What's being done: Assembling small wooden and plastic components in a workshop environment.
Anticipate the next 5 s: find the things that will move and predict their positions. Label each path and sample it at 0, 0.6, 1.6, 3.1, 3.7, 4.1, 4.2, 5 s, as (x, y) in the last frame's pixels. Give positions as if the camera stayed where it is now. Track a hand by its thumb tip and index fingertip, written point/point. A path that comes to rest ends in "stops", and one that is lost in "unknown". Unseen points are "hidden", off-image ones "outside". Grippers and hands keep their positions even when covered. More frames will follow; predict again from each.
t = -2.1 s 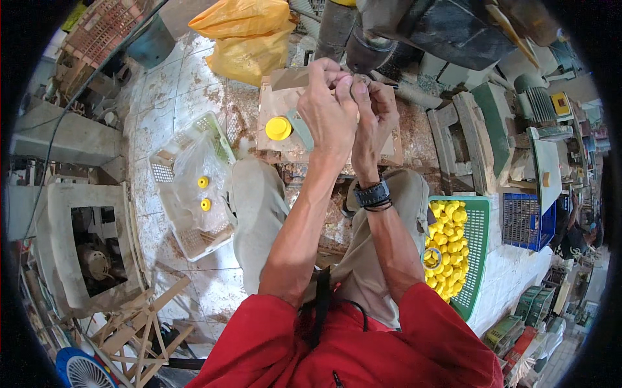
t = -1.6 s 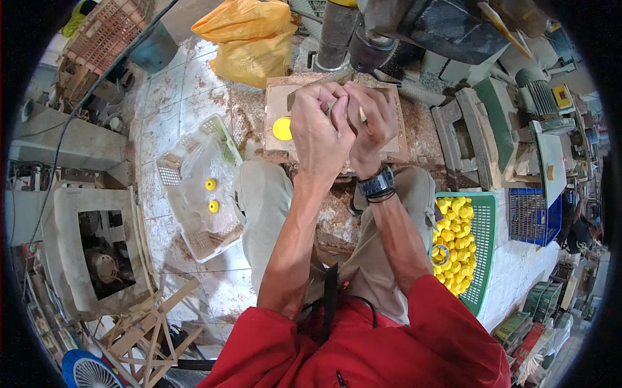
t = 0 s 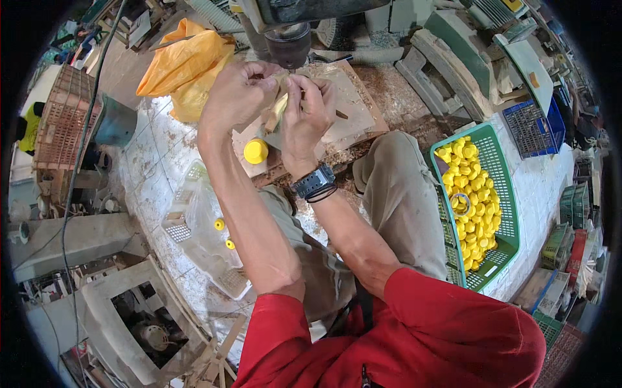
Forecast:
left hand: (272, 85)/(270, 75) (272, 84)/(272, 73) (275, 73)/(278, 79) stops

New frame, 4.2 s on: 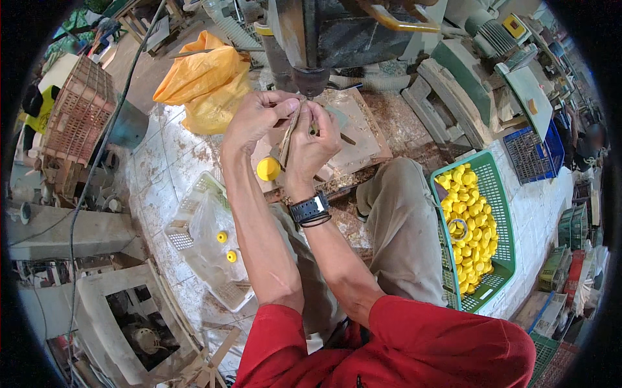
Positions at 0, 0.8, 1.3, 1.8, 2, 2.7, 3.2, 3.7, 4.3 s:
brown sandpaper strip: (289, 137) (277, 135) (279, 139) (280, 140) (281, 139) (289, 130) (281, 134) (274, 138) (284, 133)
left hand: (297, 103)/(298, 103) (295, 108)/(294, 101) (294, 110)/(294, 104) (292, 110)/(291, 103) (293, 108)/(293, 101) (294, 108)/(296, 100) (297, 101)/(293, 98) (291, 103)/(283, 94) (289, 104)/(275, 87)
right hand: (305, 109)/(308, 103) (304, 117)/(308, 103) (300, 123)/(306, 100) (305, 115)/(306, 105) (303, 118)/(305, 103) (305, 113)/(308, 111) (302, 114)/(305, 110) (306, 113)/(309, 109) (303, 108)/(308, 106)

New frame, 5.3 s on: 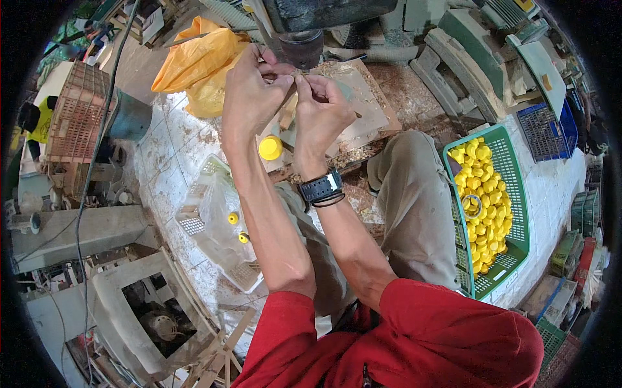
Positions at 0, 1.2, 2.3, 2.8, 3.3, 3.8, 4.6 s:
brown sandpaper strip: (281, 109) (282, 111) (277, 107) (320, 120) (339, 85) (322, 90) (338, 68)
left hand: (284, 77)/(273, 65) (288, 75)/(274, 62) (290, 73)/(288, 47) (299, 72)/(299, 65) (299, 82)/(278, 80) (301, 86)/(274, 93) (318, 73)/(319, 60)
right hand: (300, 82)/(305, 80) (303, 81)/(307, 79) (304, 81)/(314, 80) (282, 60)/(317, 26) (323, 68)/(273, 31) (345, 95)/(337, 78) (340, 72)/(335, 65)

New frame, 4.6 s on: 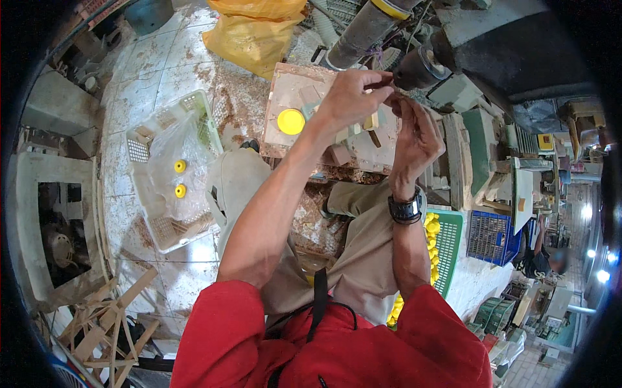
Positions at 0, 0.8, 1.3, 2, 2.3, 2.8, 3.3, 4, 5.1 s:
brown sandpaper strip: (403, 101) (402, 99) (393, 99) (402, 116) (406, 124) stops
left hand: (385, 92)/(390, 83) (382, 83)/(396, 75) (373, 73)/(381, 72) (374, 77)/(379, 77) (378, 80)/(378, 79) (378, 79)/(375, 76) (373, 79)/(373, 89) (382, 95)/(381, 97) (370, 74)/(380, 70)
right hand: (405, 105)/(406, 97) (401, 103)/(403, 97) (402, 109)/(403, 103) (374, 93)/(367, 82) (369, 58)/(366, 50) (383, 75)/(380, 58) (376, 78)/(377, 61) (379, 57)/(380, 53) (381, 108)/(374, 103)

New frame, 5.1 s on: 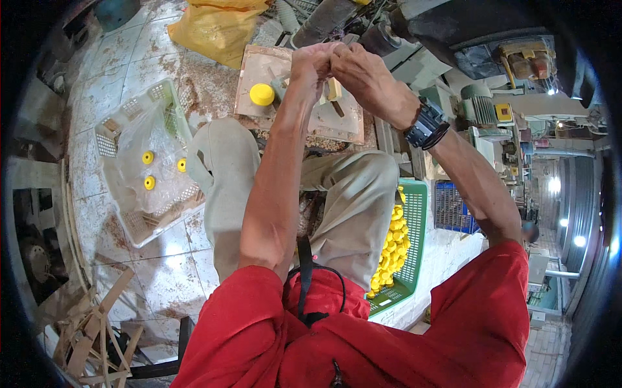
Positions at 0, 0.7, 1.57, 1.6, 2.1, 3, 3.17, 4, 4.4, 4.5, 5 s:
left hand: (334, 50)/(343, 47) (337, 55)/(337, 56) (343, 58)/(341, 64) (343, 58)/(343, 64) (340, 59)/(342, 66) (340, 87)/(339, 80) (340, 86)/(340, 81) (340, 61)/(341, 61) (335, 58)/(332, 55) (334, 58)/(330, 54) (337, 61)/(338, 61)
right hand: (345, 77)/(338, 73) (336, 45)/(326, 32) (336, 53)/(323, 31) (337, 53)/(325, 33) (340, 49)/(339, 44) (322, 15)/(320, 10) (325, 15)/(323, 9) (337, 55)/(311, 22) (334, 43)/(325, 25) (330, 46)/(321, 25) (333, 53)/(320, 28)

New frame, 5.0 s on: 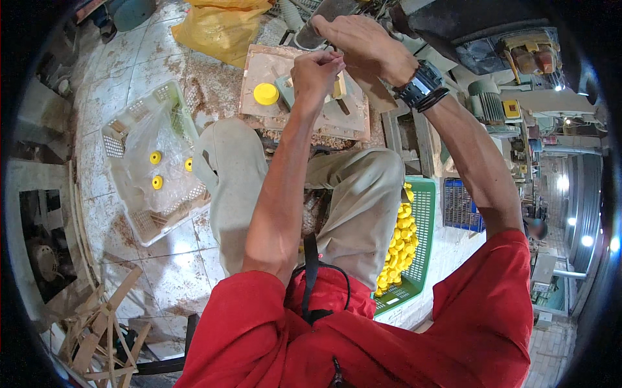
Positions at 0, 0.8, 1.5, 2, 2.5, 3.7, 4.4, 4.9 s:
brown sandpaper strip: (374, 90) (374, 90) (374, 90) hidden hidden (389, 84) (388, 79) (388, 77)
left hand: (340, 59)/(341, 58) (338, 55)/(343, 64) (355, 74)/(347, 74) (366, 84)/(364, 76) (353, 52)/(353, 48) (335, 55)/(335, 52) (334, 40)/(337, 46) (337, 42)/(347, 49)
right hand: (336, 50)/(321, 26) (346, 52)/(339, 40) (335, 19)/(337, 18) (317, 10)/(321, 10) (306, 20)/(302, 16) (349, 64)/(357, 58) stops

